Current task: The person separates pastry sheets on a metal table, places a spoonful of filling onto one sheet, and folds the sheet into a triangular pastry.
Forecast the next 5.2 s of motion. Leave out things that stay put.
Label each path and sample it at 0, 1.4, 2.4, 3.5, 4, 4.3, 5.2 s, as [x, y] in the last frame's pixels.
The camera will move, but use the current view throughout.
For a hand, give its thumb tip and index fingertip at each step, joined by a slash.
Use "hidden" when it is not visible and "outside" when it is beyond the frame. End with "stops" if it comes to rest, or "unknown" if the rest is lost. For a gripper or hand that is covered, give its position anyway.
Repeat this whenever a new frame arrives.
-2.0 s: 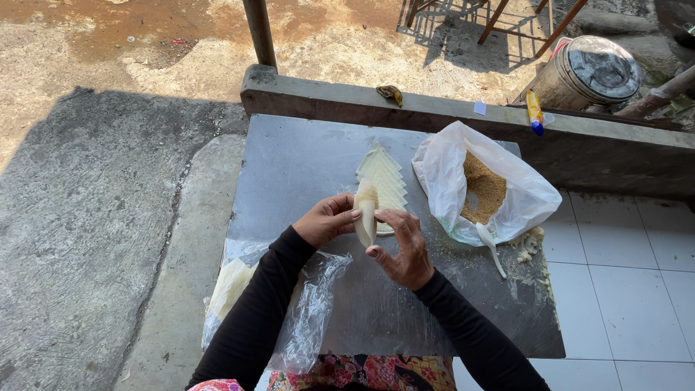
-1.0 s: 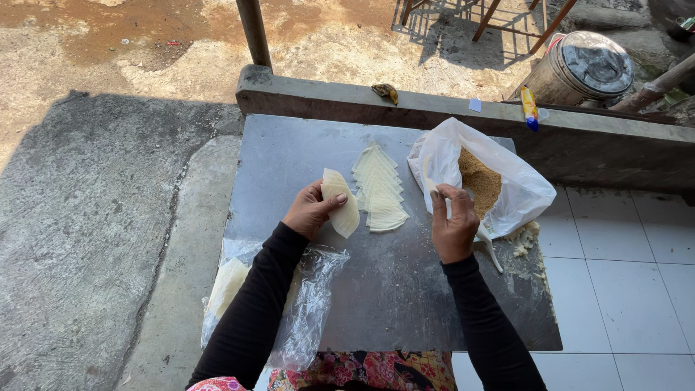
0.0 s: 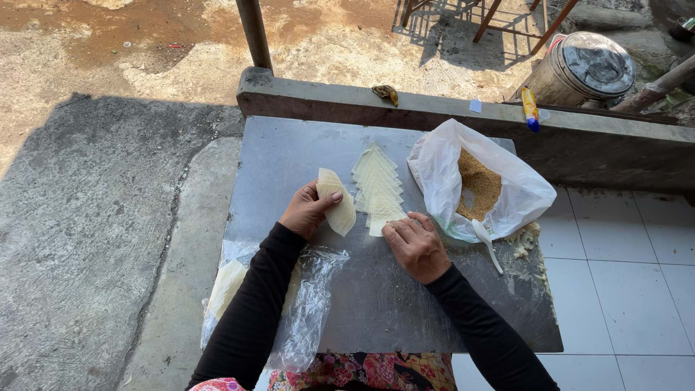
thin triangular pastry sheet: hidden hidden [378, 227] [419, 217] [379, 224] [379, 223] [414, 215]
right hand: [390, 235]/[386, 227] [350, 218]/[355, 200] [397, 240]/[390, 232] [427, 220]/[446, 201] [400, 237]/[392, 223] [400, 240]/[393, 228] [429, 222]/[429, 211]

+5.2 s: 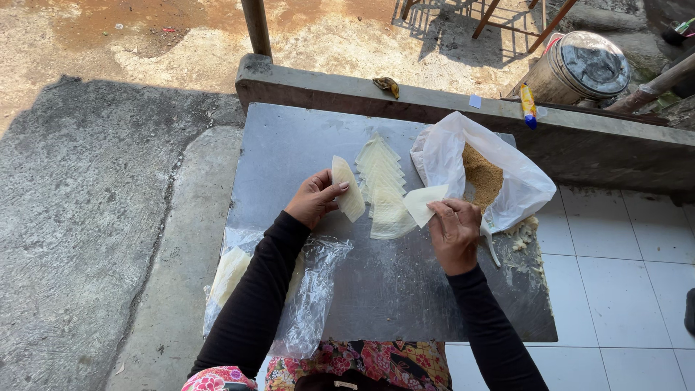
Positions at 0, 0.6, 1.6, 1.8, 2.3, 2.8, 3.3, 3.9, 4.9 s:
thin triangular pastry sheet: [424, 203] [397, 190] [384, 223] [383, 232] [383, 232] [383, 232] [383, 232] [383, 232] hidden
thin triangular pastry sheet: hidden hidden hidden hidden hidden [362, 195] [367, 206] [396, 187] [390, 228]
left hand: [345, 183]/[348, 180] [345, 183]/[347, 180] [344, 183]/[347, 181] [344, 183]/[347, 179] [337, 176]/[351, 178] [352, 191]/[358, 181] [355, 197]/[359, 185] [348, 188]/[350, 179] [349, 187]/[351, 178]
right hand: [433, 213]/[434, 202] [409, 206]/[410, 196] [390, 237]/[383, 229] [386, 250]/[385, 231] [350, 214]/[362, 189] [365, 201]/[366, 186] [370, 201]/[364, 195] [410, 191]/[413, 182] [398, 241]/[392, 232]

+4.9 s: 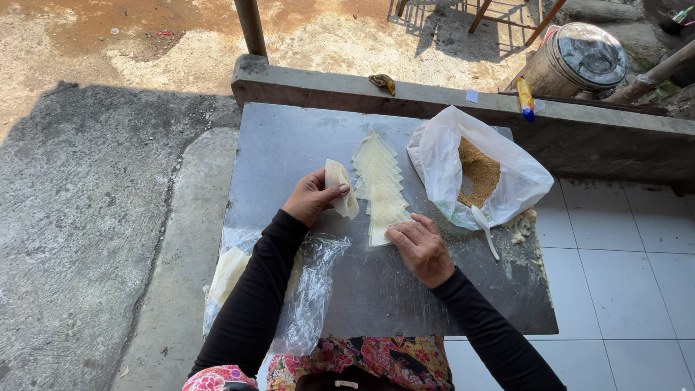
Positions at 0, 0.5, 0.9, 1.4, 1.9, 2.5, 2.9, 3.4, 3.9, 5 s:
thin triangular pastry sheet: [386, 226] [378, 242] [378, 242] hidden hidden hidden hidden hidden hidden hidden
thin triangular pastry sheet: hidden hidden hidden [396, 203] [384, 234] [382, 238] [376, 252] [376, 252] [376, 252] hidden
thin triangular pastry sheet: hidden hidden hidden hidden hidden hidden hidden hidden [369, 189] [383, 245]
right hand: [396, 239]/[389, 231] [383, 254]/[388, 228] [345, 212]/[355, 188] [411, 207]/[411, 199] [394, 253]/[387, 239] [394, 254]/[388, 243] [385, 265]/[387, 243] [341, 207]/[358, 177] [374, 195]/[371, 185] [396, 266]/[389, 255]

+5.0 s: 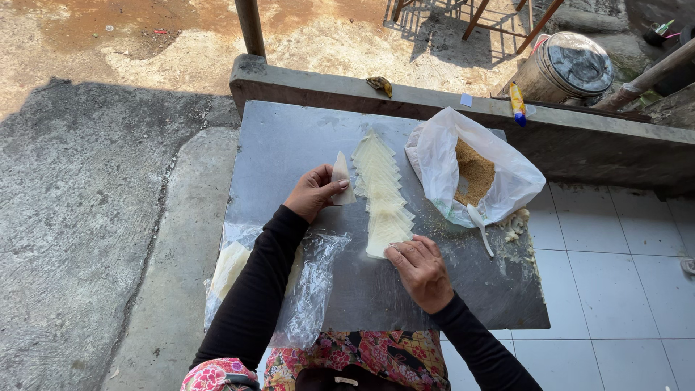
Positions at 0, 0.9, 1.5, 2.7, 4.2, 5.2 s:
stack of pale pastry sheets: [342, 180] [348, 183] [354, 181] [384, 249] [383, 256] hidden
thin triangular pastry sheet: [383, 239] [381, 253] [381, 253] hidden hidden hidden
left hand: [345, 181]/[341, 180] [343, 178]/[348, 181] [336, 165]/[359, 185] [333, 162]/[342, 170] [346, 168]/[346, 171] [367, 205]/[360, 182]
right hand: [396, 260]/[389, 249] [387, 263]/[391, 241] [354, 189]/[357, 179] [393, 265]/[386, 249] [375, 282]/[384, 263] [382, 277]/[387, 260]

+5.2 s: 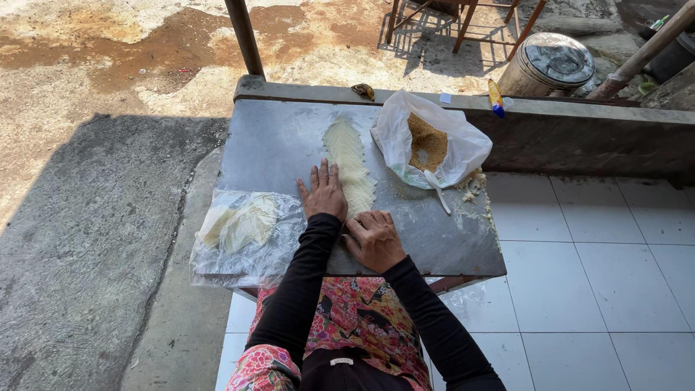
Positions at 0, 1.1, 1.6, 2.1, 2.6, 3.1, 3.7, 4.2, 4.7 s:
right hand: [347, 237]/[351, 222] [488, 205]/[480, 187] [485, 193]/[479, 174] [489, 193]/[475, 183] [492, 194]/[472, 173] [487, 193]/[472, 186] [371, 196]/[355, 189] [376, 201]/[351, 190] [377, 191]/[353, 184]

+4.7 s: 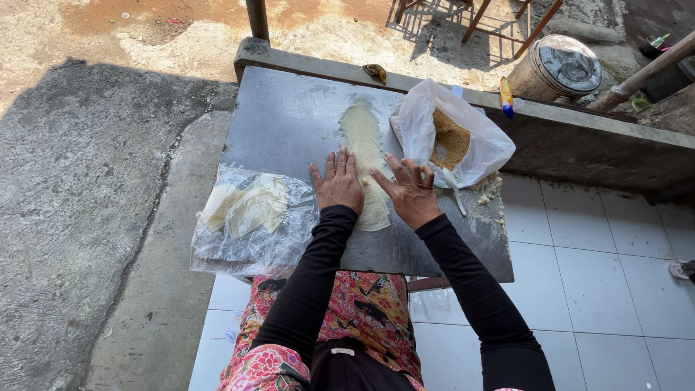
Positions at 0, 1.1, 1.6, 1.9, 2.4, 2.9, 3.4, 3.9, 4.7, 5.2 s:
left hand: [352, 173]/[349, 151] [352, 175]/[352, 151] [353, 174]/[352, 152] [353, 175]/[351, 152] [357, 164]/[355, 150] [350, 148]/[354, 127] [350, 147]/[355, 126] stops
right hand: [397, 183]/[373, 173] [396, 158]/[363, 155] [389, 145]/[357, 141] [389, 145]/[356, 139] [389, 144]/[358, 141] [400, 147]/[360, 141] [387, 137]/[362, 129] [402, 141]/[383, 121] [514, 198]/[495, 172] [515, 188]/[492, 178]

